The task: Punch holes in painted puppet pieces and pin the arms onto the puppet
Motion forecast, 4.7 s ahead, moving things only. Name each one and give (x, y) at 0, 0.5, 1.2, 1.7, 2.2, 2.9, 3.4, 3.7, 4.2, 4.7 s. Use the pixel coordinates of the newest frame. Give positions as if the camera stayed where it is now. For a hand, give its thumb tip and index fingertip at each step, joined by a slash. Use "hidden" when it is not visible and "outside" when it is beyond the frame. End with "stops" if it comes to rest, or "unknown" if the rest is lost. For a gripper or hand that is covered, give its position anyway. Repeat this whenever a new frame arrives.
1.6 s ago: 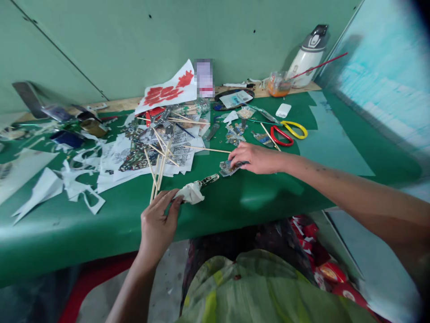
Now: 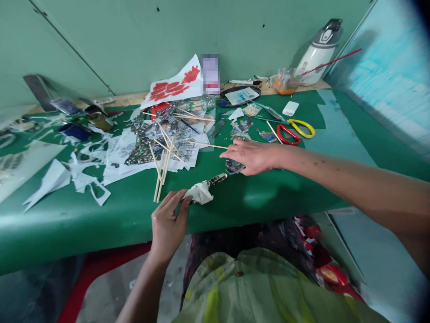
metal hole punch with white-wrapped handles: (202, 190) (208, 187) (205, 184) (206, 185) (209, 185) stops
left hand: (189, 199)/(192, 193) (197, 195)/(199, 189) (193, 192)/(194, 187) (193, 193)/(195, 188) (198, 193)/(200, 188) stops
right hand: (244, 169)/(222, 159) (244, 170)/(223, 160) (243, 169)/(228, 166) (244, 169)/(225, 163) (243, 169)/(225, 162) (243, 169)/(231, 166) (242, 170)/(232, 167) (242, 170)/(231, 167) (243, 170)/(230, 166) (244, 171)/(228, 164)

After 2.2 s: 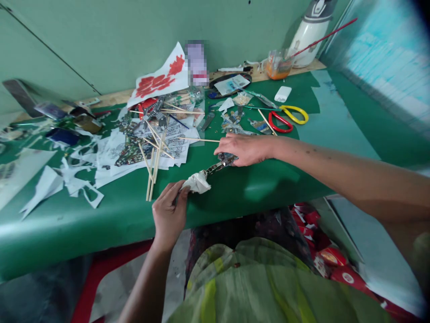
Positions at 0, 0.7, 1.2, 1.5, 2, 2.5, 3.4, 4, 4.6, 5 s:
painted translucent jointed puppet: (231, 156) (232, 157) (232, 157) (232, 157) (231, 157) (230, 156) (228, 156) (240, 148) stops
right hand: (234, 162)/(216, 156) (233, 162)/(221, 160) (233, 163)/(223, 161) (232, 163)/(222, 161) (233, 163)/(221, 160) (235, 164)/(218, 158) (234, 163)/(217, 158) (217, 157)/(207, 149) (183, 163)/(179, 161) (184, 159)/(178, 158)

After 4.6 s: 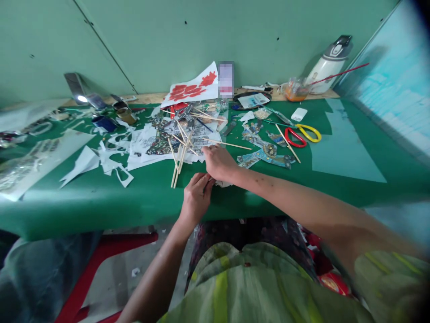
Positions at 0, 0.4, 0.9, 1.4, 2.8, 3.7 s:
left hand: (212, 181)/(215, 179) (213, 182)/(216, 177) (213, 181)/(217, 177) (213, 182)/(217, 179) (215, 181)/(217, 176) (224, 182)/(222, 176)
right hand: (209, 158)/(204, 157) (210, 155)/(203, 154) (212, 157)/(208, 156) (212, 157)/(208, 155) (217, 155)/(213, 153) (219, 154)/(212, 151)

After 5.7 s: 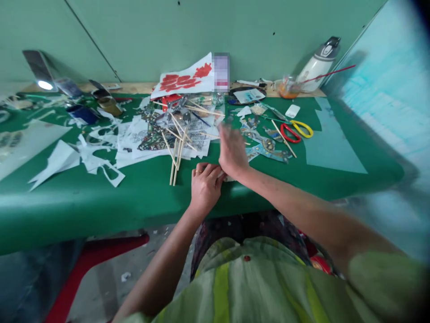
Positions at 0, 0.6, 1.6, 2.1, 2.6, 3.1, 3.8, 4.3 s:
metal hole punch with white-wrapped handles: (228, 178) (229, 168) (222, 163) stops
painted translucent jointed puppet: (263, 148) (263, 148) (269, 139) (274, 129) (276, 125) (271, 124) (270, 127) (268, 127)
left hand: (226, 174)/(224, 172) (225, 171)/(223, 168) (216, 168)/(217, 165) stops
right hand: (224, 140)/(215, 121) (274, 111)/(266, 98) (253, 145)/(255, 149) (261, 135)/(262, 147) (259, 137)/(256, 147) (254, 139)/(253, 149) (253, 142)/(252, 145) (250, 145)/(252, 147)

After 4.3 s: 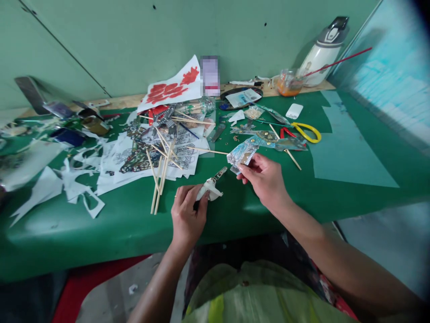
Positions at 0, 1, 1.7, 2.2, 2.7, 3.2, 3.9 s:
metal hole punch with white-wrapped handles: (212, 186) (211, 186) (211, 186) (211, 186) (211, 187) (207, 189) (210, 177)
painted translucent jointed puppet: (260, 141) (261, 143) (262, 147) (263, 149) (264, 153) (263, 149) (267, 141)
left hand: (205, 196)/(206, 187) (205, 195)/(206, 187) (206, 195)/(205, 187) (205, 195)/(205, 187) (205, 195)/(206, 186) (199, 197)/(201, 189) (206, 185)/(206, 175)
right hand: (239, 165)/(242, 167) (235, 170)/(238, 161) (240, 170)/(242, 169) (240, 171)/(242, 173) (248, 163)/(246, 167) (243, 164)/(248, 171) (246, 156)/(248, 168)

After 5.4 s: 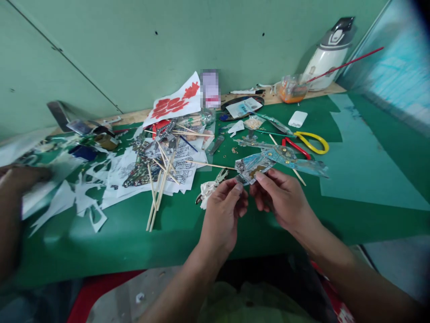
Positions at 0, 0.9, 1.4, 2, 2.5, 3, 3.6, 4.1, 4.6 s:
painted translucent jointed puppet: (272, 154) (269, 157) (270, 158) (274, 158) (267, 153) (259, 157) (256, 159) stops
left hand: (245, 184)/(242, 184) (241, 186)/(239, 187) (242, 188)/(240, 189) (201, 199)/(198, 189) (207, 194)/(207, 190) (200, 194)/(203, 193) (201, 196)/(203, 192) (201, 198)/(205, 195) (203, 196)/(206, 196)
right hand: (256, 174)/(256, 188) (250, 176)/(253, 189) (249, 179)/(251, 187) (251, 174)/(257, 181) (243, 168)/(248, 174) (237, 170)/(242, 174) (235, 175)/(241, 175) (234, 178)/(239, 177) (237, 179)/(239, 179)

